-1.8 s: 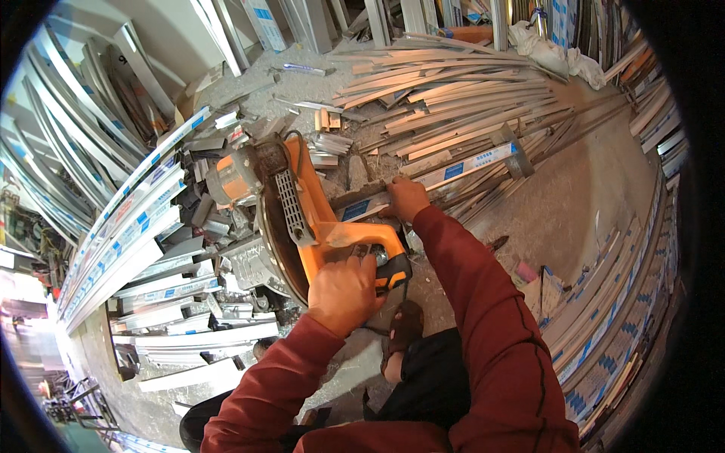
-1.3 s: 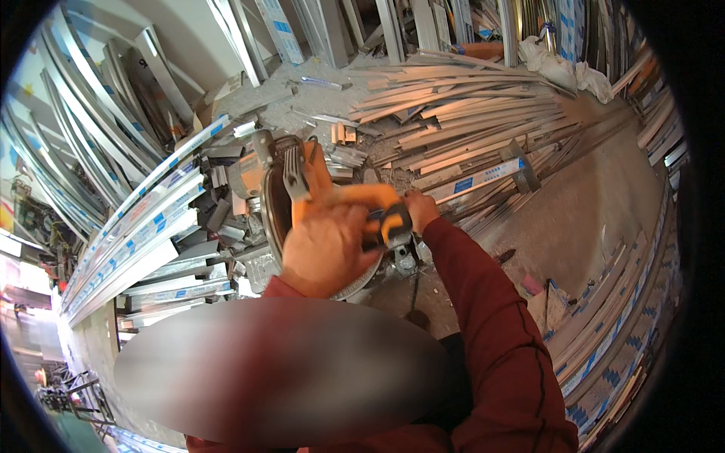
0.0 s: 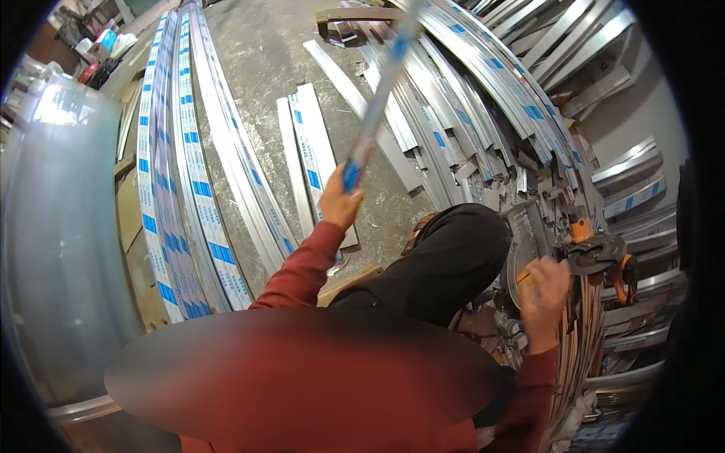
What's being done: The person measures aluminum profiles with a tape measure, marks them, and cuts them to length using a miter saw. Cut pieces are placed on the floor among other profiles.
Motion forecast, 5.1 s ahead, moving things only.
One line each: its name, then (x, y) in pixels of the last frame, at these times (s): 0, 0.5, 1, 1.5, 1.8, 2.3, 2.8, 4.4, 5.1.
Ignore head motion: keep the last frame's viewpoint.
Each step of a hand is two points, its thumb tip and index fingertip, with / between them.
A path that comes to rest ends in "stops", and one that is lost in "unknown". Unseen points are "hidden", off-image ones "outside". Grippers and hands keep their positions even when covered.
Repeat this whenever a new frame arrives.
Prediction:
short aluminum profile with blue labels: (383, 91) (296, 165) (308, 150) (308, 150) (308, 150) (308, 150) (308, 150) (308, 150) hidden
short plain aluminum profile: (324, 159) (324, 159) (328, 146) (333, 141) (344, 128) (348, 133) stops
long plain aluminum profile: (362, 110) (362, 110) (362, 110) (362, 110) (362, 110) (356, 110) (349, 119) stops
silver aluminum profile bar: hidden hidden hidden hidden hidden hidden (399, 141) (495, 253) (534, 321)
left hand: (374, 187)/(361, 160) (318, 225)/(297, 217) (347, 210)/(322, 202) (355, 199)/(332, 186) (375, 181)/(361, 165) (403, 181)/(397, 178) (421, 164)/(416, 171) (439, 211)/(437, 217) (466, 66)/(472, 75)
right hand: (539, 284)/(542, 268) (460, 325)/(462, 323) (455, 345)/(452, 342) (452, 341)/(448, 338) (450, 334)/(446, 332) (447, 322)/(447, 319) (441, 323)/(441, 323) (500, 317)/(513, 309) (538, 360)/(547, 352)

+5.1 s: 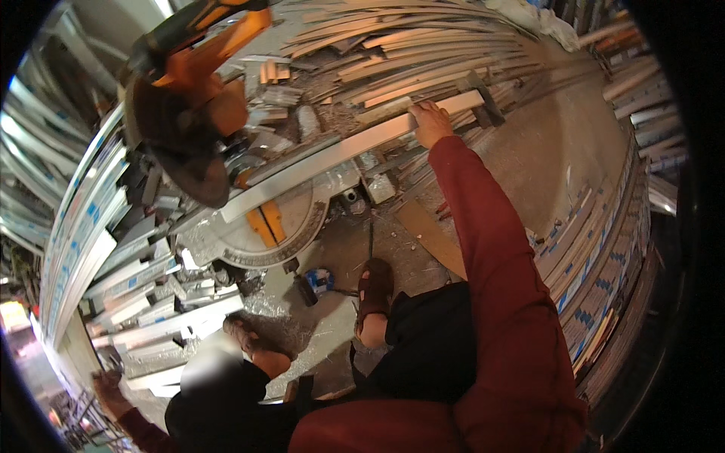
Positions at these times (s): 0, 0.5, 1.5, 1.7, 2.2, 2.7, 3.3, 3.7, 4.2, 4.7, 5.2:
orange miter saw: (187, 102) (186, 115) (222, 153) (223, 158) (226, 164) (233, 173) (237, 177) (240, 179) (239, 181) (195, 123) (195, 123)
silver aluminum profile bar: (357, 144) (342, 151) (397, 126) (397, 125) (399, 126) (396, 126) (399, 125) (398, 125) (392, 127) (360, 160) (400, 226)
left hand: (97, 384)/(97, 369) outside (330, 224)/(302, 201) (331, 226)/(303, 206) (330, 235)/(305, 215) (334, 246)/(315, 224) (338, 252)/(320, 224) (336, 256)/(322, 227) (342, 258)/(326, 229) (156, 273)/(152, 267) (266, 208)/(234, 202)
right hand: (423, 128)/(412, 108) (352, 164)/(353, 129) (349, 151)/(350, 144) (341, 165)/(351, 146) (341, 165)/(351, 146) (342, 165)/(350, 145) (342, 166)/(349, 144) (342, 166)/(349, 144) (344, 165)/(351, 145) (356, 174)/(349, 152) (408, 236)/(399, 213)

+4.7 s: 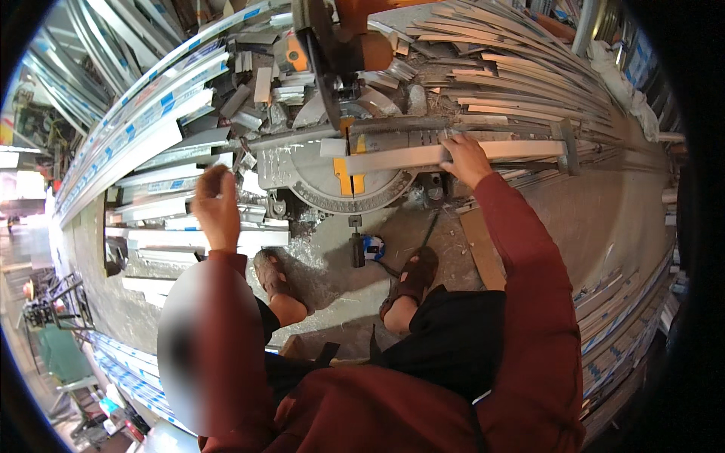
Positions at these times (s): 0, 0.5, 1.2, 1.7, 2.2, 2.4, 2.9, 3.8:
silver aluminum profile bar: (453, 153) (466, 225) (442, 232) (75, 245) (203, 333) (209, 333) stops
left hand: (228, 173)/(225, 167) (351, 160)/(323, 143) (309, 234)/(273, 194) (140, 299)/(115, 288) (249, 335)/(245, 340) (254, 329)/(252, 338) (261, 338)/(259, 350) (268, 340)/(258, 352)
right hand: (445, 164)/(446, 142) (469, 237)/(470, 214) (473, 231)/(469, 195) (153, 324)/(110, 332) (352, 307)/(341, 300) (360, 299)/(352, 292) (366, 301)/(362, 292) (357, 309)/(352, 299)

